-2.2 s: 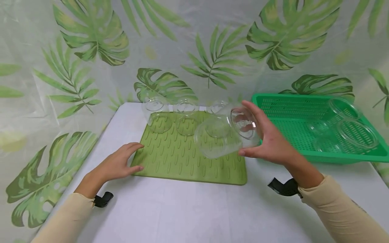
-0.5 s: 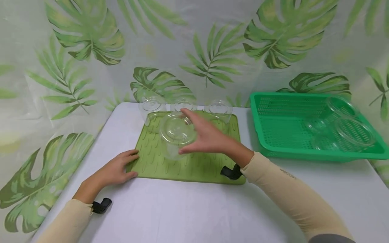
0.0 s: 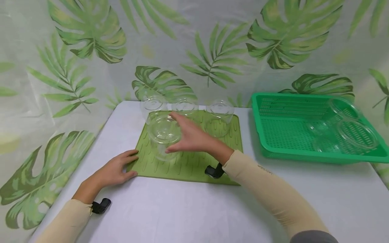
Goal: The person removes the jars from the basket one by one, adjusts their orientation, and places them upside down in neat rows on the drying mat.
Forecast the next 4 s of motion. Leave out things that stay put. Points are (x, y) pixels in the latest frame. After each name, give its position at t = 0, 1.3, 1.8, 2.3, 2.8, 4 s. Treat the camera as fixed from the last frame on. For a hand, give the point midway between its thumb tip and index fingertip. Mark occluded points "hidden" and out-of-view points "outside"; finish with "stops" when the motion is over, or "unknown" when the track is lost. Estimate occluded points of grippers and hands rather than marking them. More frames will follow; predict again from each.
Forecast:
clear plastic jar: (165, 136) (152, 142) stops
right hand: (170, 131) (156, 134) (154, 134) (154, 134) (159, 136) (236, 132)

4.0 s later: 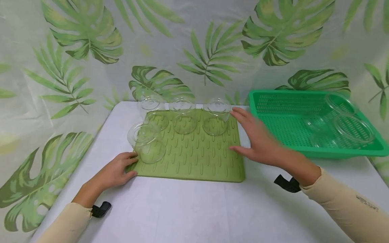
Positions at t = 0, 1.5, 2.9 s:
clear plastic jar: (342, 134) (342, 134) (334, 132)
right hand: (233, 130) (354, 118) (345, 127)

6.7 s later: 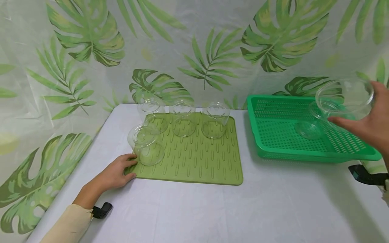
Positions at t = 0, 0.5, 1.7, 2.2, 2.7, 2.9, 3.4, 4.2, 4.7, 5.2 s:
clear plastic jar: (343, 103) (324, 103) (270, 110) (249, 117) (235, 124) (234, 125) (232, 124) (222, 125) (216, 126) (214, 126)
left hand: (140, 167) (139, 167) (139, 166) (140, 166) (140, 166) (139, 165) (113, 139) (188, 126) (211, 127) (214, 126)
right hand: (350, 97) (329, 99) (275, 109) (248, 118) (236, 125) (236, 125) (234, 124) (224, 125) (218, 129) (215, 129)

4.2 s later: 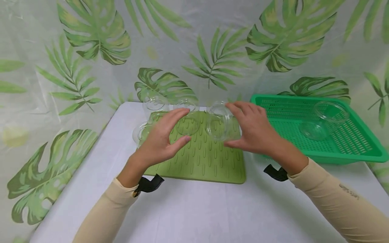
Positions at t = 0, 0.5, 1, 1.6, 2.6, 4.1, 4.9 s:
clear plastic jar: (226, 124) (220, 125) (218, 125) (221, 125) (225, 122) (236, 120) (243, 125)
left hand: (192, 124) (215, 125) (217, 125) (212, 125) (204, 116) (197, 131) (139, 142)
right hand: (228, 124) (222, 128) (218, 128) (224, 128) (246, 118) (247, 116) (248, 124)

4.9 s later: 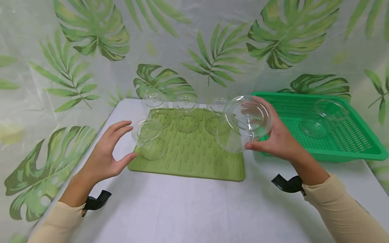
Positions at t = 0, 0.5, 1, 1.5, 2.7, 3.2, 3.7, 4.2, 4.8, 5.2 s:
clear plastic jar: (243, 123) (239, 124) (229, 124) (223, 124) (193, 134) (188, 139) stops
left hand: (139, 139) (139, 149) (142, 154) (143, 157) stops
right hand: (247, 122) (243, 122) (234, 122) (227, 121) (198, 127) (192, 132) stops

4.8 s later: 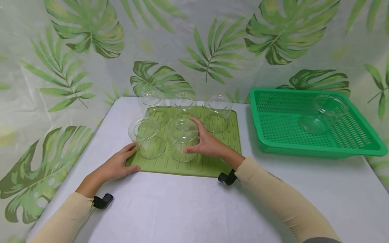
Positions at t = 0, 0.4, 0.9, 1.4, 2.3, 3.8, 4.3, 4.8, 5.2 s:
clear plastic jar: (323, 114) (323, 114) (323, 114) (323, 114) (323, 114) hidden (325, 110) (337, 101) (341, 95)
right hand: (189, 132) (190, 132) (205, 132) (273, 105) (341, 99) unknown

